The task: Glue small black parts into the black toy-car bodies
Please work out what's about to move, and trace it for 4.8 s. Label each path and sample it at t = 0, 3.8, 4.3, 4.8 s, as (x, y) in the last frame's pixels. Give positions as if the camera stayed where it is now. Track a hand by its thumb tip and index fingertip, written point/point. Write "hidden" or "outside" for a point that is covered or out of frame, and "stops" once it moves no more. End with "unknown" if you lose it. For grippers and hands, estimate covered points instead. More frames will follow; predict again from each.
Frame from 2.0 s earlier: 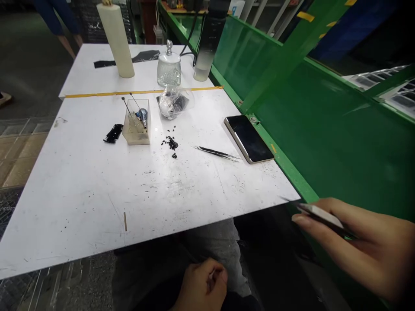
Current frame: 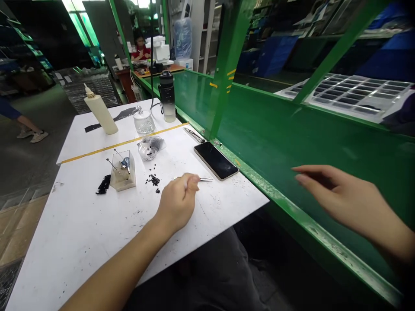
black toy-car body: hidden hidden (94, 210) (160, 192)

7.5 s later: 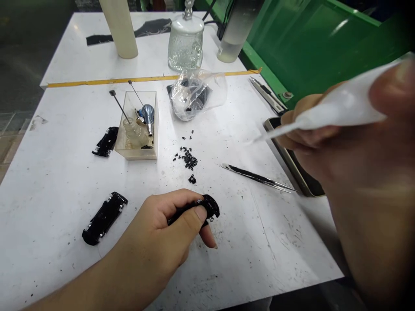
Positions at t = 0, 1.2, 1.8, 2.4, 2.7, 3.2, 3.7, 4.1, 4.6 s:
long dark pointed tweezers: (258, 178) (255, 150) (238, 162) (249, 160) (245, 166) (254, 169) (262, 172) (282, 193) (283, 196)
white long-nozzle glue bottle: (347, 102) (234, 112) stops
black toy-car body: (196, 210) (207, 232) (207, 225) (174, 193) (173, 191) (176, 193) (178, 194) (177, 193) (177, 190)
left hand: (209, 201)/(213, 227) (218, 228)/(220, 248) (212, 222)/(218, 243) (189, 177)/(193, 188) (193, 179)/(190, 177) (193, 181)/(190, 187) (195, 181)/(192, 190) (193, 180)/(193, 189) (194, 181)/(189, 181)
right hand: (341, 77)/(318, 125) (241, 168)/(251, 159) (205, 170)/(219, 164) (225, 159)/(233, 162) (219, 167)/(235, 167) (228, 175)/(244, 168) (228, 176)/(249, 172) (226, 190)/(254, 189) (220, 189)/(249, 193)

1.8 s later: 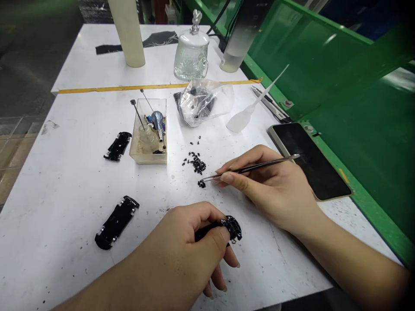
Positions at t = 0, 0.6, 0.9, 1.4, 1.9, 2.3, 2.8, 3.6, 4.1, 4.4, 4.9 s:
long dark pointed tweezers: (252, 168) (264, 166) (262, 171) (273, 174) (280, 176) (304, 195) (306, 198) (282, 183) (304, 207) (306, 211) (309, 182)
black toy-car body: (219, 230) (187, 197) (187, 195) (191, 198) (192, 198) (192, 197) (190, 195) (196, 196) (194, 200) (197, 204) (201, 212)
left hand: (225, 227)/(232, 247) (202, 182)/(206, 193) (206, 184)/(202, 182) (207, 185)/(204, 192) (210, 186)/(207, 194) (207, 185)/(207, 193) (208, 186)/(202, 185) (215, 188)/(206, 181) (211, 194)/(205, 194) (215, 199)/(216, 199) (210, 197)/(219, 204)
right hand: (218, 175)/(229, 170) (239, 165)/(246, 168) (236, 172)/(249, 172) (245, 180)/(260, 174) (245, 181)/(264, 178) (244, 195)/(272, 194) (237, 194)/(268, 198) (247, 188)/(268, 188) (255, 220)/(287, 210) (253, 225)/(271, 222) (273, 195)/(296, 189)

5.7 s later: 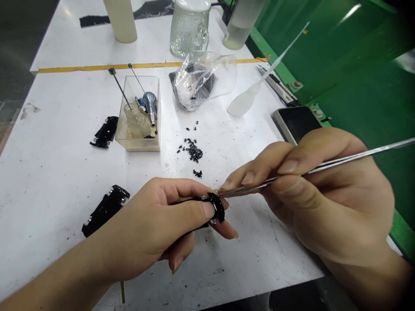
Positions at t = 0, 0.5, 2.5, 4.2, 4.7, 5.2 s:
long dark pointed tweezers: (321, 168) (317, 168) (327, 198) (327, 198) (327, 198) hidden
black toy-car body: (202, 210) (203, 211) (202, 222) (191, 205) (194, 208) (197, 208)
thin metal pick with flat end: (121, 90) (121, 90) (121, 90) (318, 178) hidden (111, 82)
left hand: (224, 200)/(228, 215) (223, 200)/(228, 214) (217, 192)/(226, 222) (205, 177)/(218, 200) (210, 184)/(220, 204) (207, 188)/(218, 204)
right hand: (270, 179)/(292, 174) (264, 181)/(287, 174) (276, 158)/(278, 144) (305, 158)/(293, 174) unknown

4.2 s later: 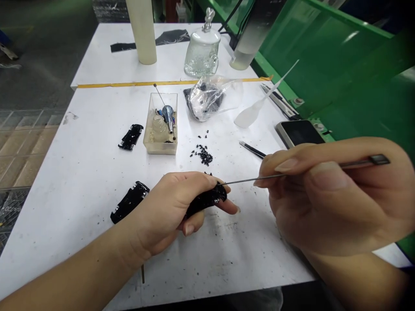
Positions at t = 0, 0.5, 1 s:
thin metal pick with flat end: (305, 172) (279, 94) (152, 101)
left hand: (219, 176)/(230, 195) (223, 181)/(231, 198) (220, 185)/(230, 198)
right hand: (296, 158)/(287, 168) (287, 73)/(249, 108) (154, 93)/(159, 102)

